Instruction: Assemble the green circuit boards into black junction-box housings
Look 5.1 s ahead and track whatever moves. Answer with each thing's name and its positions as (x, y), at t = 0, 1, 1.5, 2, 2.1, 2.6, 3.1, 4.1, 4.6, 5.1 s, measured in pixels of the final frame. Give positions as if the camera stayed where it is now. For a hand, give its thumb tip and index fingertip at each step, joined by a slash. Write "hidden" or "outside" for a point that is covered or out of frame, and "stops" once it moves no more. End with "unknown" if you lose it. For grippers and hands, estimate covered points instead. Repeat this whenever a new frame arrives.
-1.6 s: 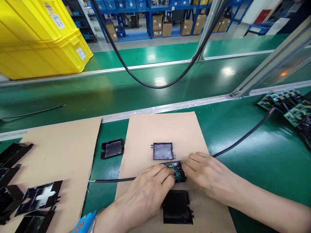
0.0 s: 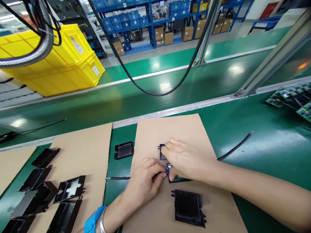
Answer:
black housing with wired circuit board: (177, 174) (155, 103) (139, 101) stops
black junction-box housing: (124, 150) (124, 150) (127, 151) (131, 152) (136, 148) (144, 161) (139, 163) (163, 143) stops
black junction-box housing: (164, 151) (164, 151) (155, 160) (151, 169) (151, 169) (151, 169) (154, 173) (159, 158) (161, 160) (165, 163)
black junction-box housing: (189, 208) (189, 208) (189, 208) (189, 208) (189, 208) (170, 211) (148, 205) hidden hidden hidden
left hand: (163, 172)/(167, 174) (145, 104)/(143, 100) unknown
right hand: (170, 176)/(169, 161) (180, 94)/(179, 95) (175, 166)/(168, 158) (217, 169)/(209, 147) (215, 191)/(200, 154) (172, 197)/(176, 200) (157, 186)/(149, 187) (164, 172)/(160, 167) (289, 91)/(290, 84) outside

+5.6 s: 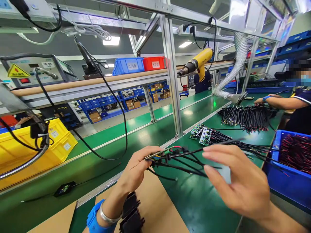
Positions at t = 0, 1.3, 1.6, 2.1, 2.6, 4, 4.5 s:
green circuit board with cables: (156, 156) (121, 143) (147, 183) (156, 193) (161, 206) (125, 208) (123, 202)
green circuit board with cables: (158, 156) (132, 153) (153, 200) (157, 209) (156, 215) (150, 218) (150, 218)
green circuit board with cables: (159, 155) (137, 167) (155, 221) (158, 226) (163, 226) (160, 230) (160, 230)
green circuit board with cables: (161, 155) (139, 180) outside outside outside outside hidden
left hand: (150, 163)/(160, 153) (148, 190)/(149, 172) outside outside unknown
right hand: (220, 175)/(214, 164) (152, 173)/(165, 183) (181, 186)/(177, 175) (160, 213)/(162, 207) outside/(164, 226) (132, 197)/(136, 201) (127, 200)/(125, 200)

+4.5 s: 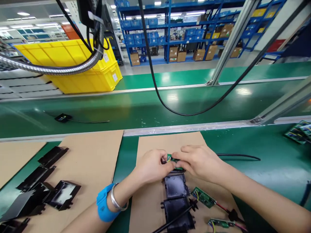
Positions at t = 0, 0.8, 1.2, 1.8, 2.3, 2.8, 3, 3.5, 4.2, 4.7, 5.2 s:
black junction-box housing: (174, 166) (172, 166) (172, 166) (173, 165) (173, 166) (178, 165) (177, 164) (176, 165) (175, 167) (181, 166) (183, 164)
green circuit board with cables: (172, 160) (167, 157) (171, 158) (176, 161) (178, 165) (183, 162) (180, 160) (175, 162) (174, 164) (185, 163) (189, 162)
left hand: (172, 163)/(165, 165) (168, 176)/(168, 165) (164, 172)/(165, 165) (158, 166)/(160, 172) (159, 168)/(162, 167) (173, 176)/(178, 172) (172, 175)/(177, 176) (169, 178)/(175, 179) (168, 180)/(183, 165) (167, 179)/(183, 166) (165, 177)/(181, 162)
right hand: (178, 161)/(173, 158) (175, 165)/(174, 165) (176, 164)/(176, 166) (174, 166)/(172, 167) (176, 170)/(175, 173) (191, 166)/(186, 160) (195, 164)/(195, 167) (192, 161)/(190, 168) (191, 164)/(188, 168) (192, 167)/(188, 170) (190, 167)/(186, 167)

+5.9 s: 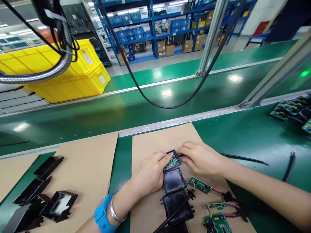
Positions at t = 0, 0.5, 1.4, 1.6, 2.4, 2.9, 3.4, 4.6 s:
black junction-box housing: (171, 161) (171, 160) (169, 166) (171, 170) (145, 113) stops
green circuit board with cables: (172, 162) (173, 160) (170, 168) (171, 171) (145, 113) stops
green circuit board with cables: (200, 186) (200, 186) (200, 186) (200, 186) (200, 186) (189, 171) (166, 171) (171, 184)
left hand: (162, 167)/(174, 155) (172, 173)/(178, 158) (157, 166)/(159, 167) (157, 166)/(158, 166) (141, 130)/(143, 125) (189, 192)/(184, 181) (170, 175)/(164, 185) (158, 188)/(158, 193)
right hand: (184, 157)/(180, 157) (184, 159)/(182, 163) (162, 165)/(163, 152) (167, 158)/(170, 149) (186, 127)/(184, 127) (198, 175)/(205, 181) unknown

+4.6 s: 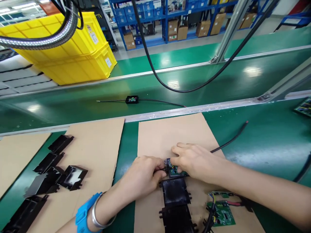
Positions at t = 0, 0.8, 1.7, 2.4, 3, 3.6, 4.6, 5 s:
black junction-box housing: (176, 168) (175, 168) (178, 167) (177, 165) (179, 166) (180, 166) (170, 155) (170, 158)
green circuit board with cables: (175, 170) (173, 168) (179, 164) (179, 164) (181, 164) (181, 163) (170, 155) (172, 159)
left hand: (163, 172)/(163, 176) (157, 173)/(162, 175) (178, 185)/(186, 177) (173, 182)/(186, 175) (173, 182)/(186, 175) (173, 182)/(184, 166) (154, 161)/(158, 154) (177, 167)/(181, 152)
right hand: (178, 163)/(178, 167) (177, 164)/(177, 166) (190, 177)/(176, 153) (197, 161)/(191, 165) (194, 161)/(195, 170) (192, 164)/(193, 170) (205, 145)/(202, 149) (205, 150)/(206, 155)

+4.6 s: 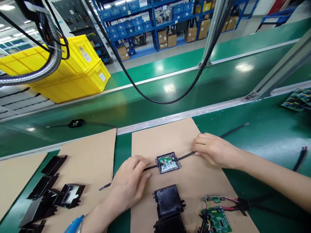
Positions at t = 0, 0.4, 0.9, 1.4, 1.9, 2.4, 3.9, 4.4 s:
black junction-box housing: (168, 162) (168, 166) (165, 166) (161, 106) (152, 105) stops
black junction-box housing: (168, 201) (168, 201) (168, 201) (168, 201) (168, 201) (168, 201) (168, 198) (161, 214)
green circuit board with cables: (168, 162) (170, 167) (165, 166) (161, 106) (152, 105) stops
green circuit board with cables: (214, 199) (214, 199) (214, 199) (214, 199) (192, 171) (155, 182) (165, 196) (168, 195)
left hand: (148, 173)/(152, 165) (171, 177)/(175, 160) (151, 173)/(155, 162) (145, 119)/(143, 114) (201, 197)/(195, 178) (158, 193)/(149, 210) (150, 201)/(155, 205) (149, 214)/(156, 206)
right hand: (197, 151)/(195, 154) (197, 156)/(200, 160) (198, 154)/(196, 158) (189, 108)/(187, 106) (214, 177)/(221, 185) (171, 191)/(166, 190) (172, 196)/(172, 199) (163, 227)/(164, 219)

